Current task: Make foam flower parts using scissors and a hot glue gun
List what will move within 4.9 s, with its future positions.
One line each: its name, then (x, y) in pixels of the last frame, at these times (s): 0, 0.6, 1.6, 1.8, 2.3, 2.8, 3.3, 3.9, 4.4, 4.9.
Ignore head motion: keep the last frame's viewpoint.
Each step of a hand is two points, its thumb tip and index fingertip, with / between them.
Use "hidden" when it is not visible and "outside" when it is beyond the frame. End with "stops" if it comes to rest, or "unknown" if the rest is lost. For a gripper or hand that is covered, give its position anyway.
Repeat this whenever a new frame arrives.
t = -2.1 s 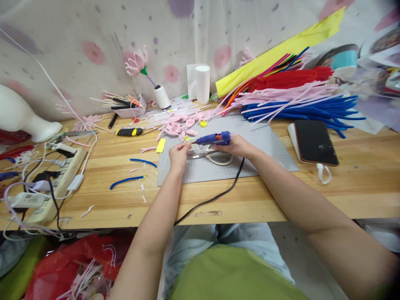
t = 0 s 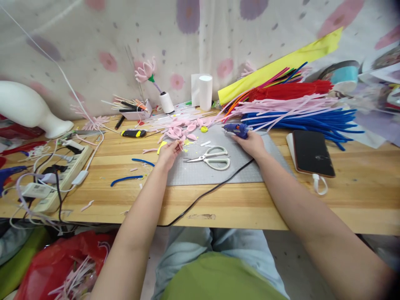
white-handled scissors: (211, 158) (211, 158) (211, 158) (211, 158) (211, 158) (211, 158) (211, 158) (209, 158) (210, 158) (216, 147)
left hand: (180, 140)/(180, 141) (182, 138)/(180, 142) (188, 135)/(189, 139) (189, 138)/(190, 138) (186, 122)/(191, 129) (184, 121)/(192, 127) (181, 132)/(178, 128) (189, 140)/(192, 141) (192, 138)/(195, 138) (179, 135)/(177, 136)
right hand: (231, 136)/(236, 136) (235, 136)/(241, 130) (236, 137)/(243, 129) (234, 140)/(245, 128) (234, 140)/(244, 129) (234, 141)/(243, 129) (234, 138)/(245, 129) (214, 155)/(212, 154) (214, 162)/(211, 156) (218, 153)/(219, 148)

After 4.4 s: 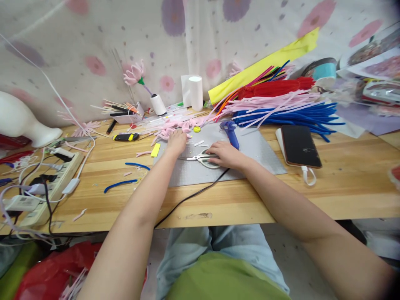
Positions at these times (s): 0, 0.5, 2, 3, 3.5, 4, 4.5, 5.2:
white-handled scissors: (204, 157) (209, 146) (204, 152) (205, 161) (199, 163) (205, 161) stops
small yellow foam piece on a white stem: hidden (173, 137) (179, 146) hidden hidden hidden hidden hidden
left hand: (185, 139)/(188, 138) (172, 137)/(169, 138) (182, 149)/(175, 145) (181, 140)/(184, 132) (160, 146)/(158, 140) (165, 148)/(161, 156) (172, 151)/(172, 151) (167, 148)/(167, 142)
right hand: (208, 161)/(205, 155) (212, 152)/(212, 147) (203, 155)/(209, 152) (210, 164)/(208, 158) (203, 164)/(201, 160) (210, 146)/(211, 152) (212, 148)/(211, 150) (202, 140)/(197, 137)

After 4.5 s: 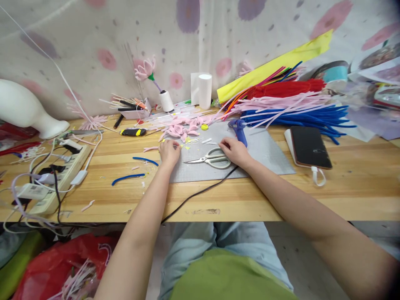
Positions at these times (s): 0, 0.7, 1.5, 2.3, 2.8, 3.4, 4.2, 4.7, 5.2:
short white stem: hidden hidden hidden hidden hidden hidden (192, 142) (181, 145) (184, 146)
left hand: (179, 147)/(179, 147) (175, 143)/(175, 138) (194, 146)/(196, 136) (203, 142)/(201, 131) (204, 140)/(199, 128) (204, 144)/(203, 130) (193, 149)/(196, 140) (182, 148)/(181, 145) (182, 147)/(183, 148)
right hand: (220, 145)/(219, 148) (210, 137)/(205, 134) (210, 139)/(204, 131) (209, 139)/(207, 132) (209, 140)/(206, 134) (213, 129)/(212, 121) (197, 148)/(194, 141) (198, 145)/(198, 138) (236, 141)/(244, 139)

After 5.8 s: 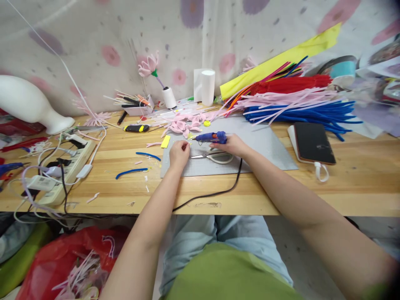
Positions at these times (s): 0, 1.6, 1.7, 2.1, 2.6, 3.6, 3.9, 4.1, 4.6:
blue hot glue gun: (213, 137) hidden (212, 139) (220, 133) (240, 124) (239, 128) stops
short white stem: (189, 141) (189, 141) (189, 141) (189, 140) (182, 137) (181, 141) (181, 142) (181, 143) (189, 141)
left hand: (188, 145)/(189, 146) (188, 145)/(189, 147) (188, 144)/(189, 147) (187, 143)/(188, 143) (182, 138)/(182, 138) (173, 140)/(173, 140) (176, 140)/(175, 140) (179, 140)/(179, 140) (191, 142)/(190, 143)

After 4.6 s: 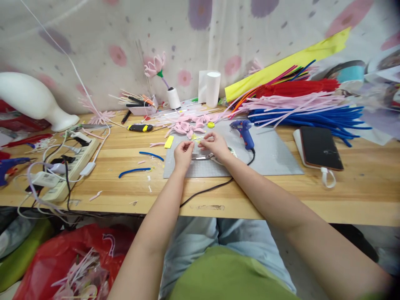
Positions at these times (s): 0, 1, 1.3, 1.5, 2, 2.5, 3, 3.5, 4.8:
left hand: (195, 143)/(194, 144) (195, 144)/(195, 146) (196, 145)/(196, 146) (196, 145)/(196, 143) (195, 144)/(195, 143) (192, 144)/(194, 142) (180, 136)/(178, 138) (200, 143)/(198, 145) (191, 139)/(192, 142)

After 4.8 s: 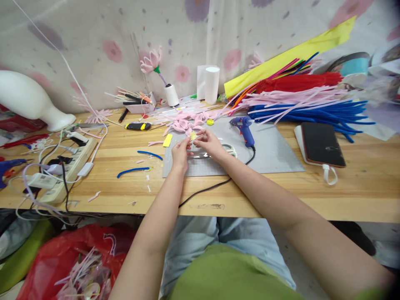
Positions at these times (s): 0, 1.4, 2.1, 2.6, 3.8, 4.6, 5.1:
left hand: (190, 137)/(191, 140) (195, 142)/(195, 144) (194, 141)/(195, 144) (198, 143)/(197, 142) (197, 141)/(196, 143) (194, 137)/(190, 141) (194, 137)/(192, 139)

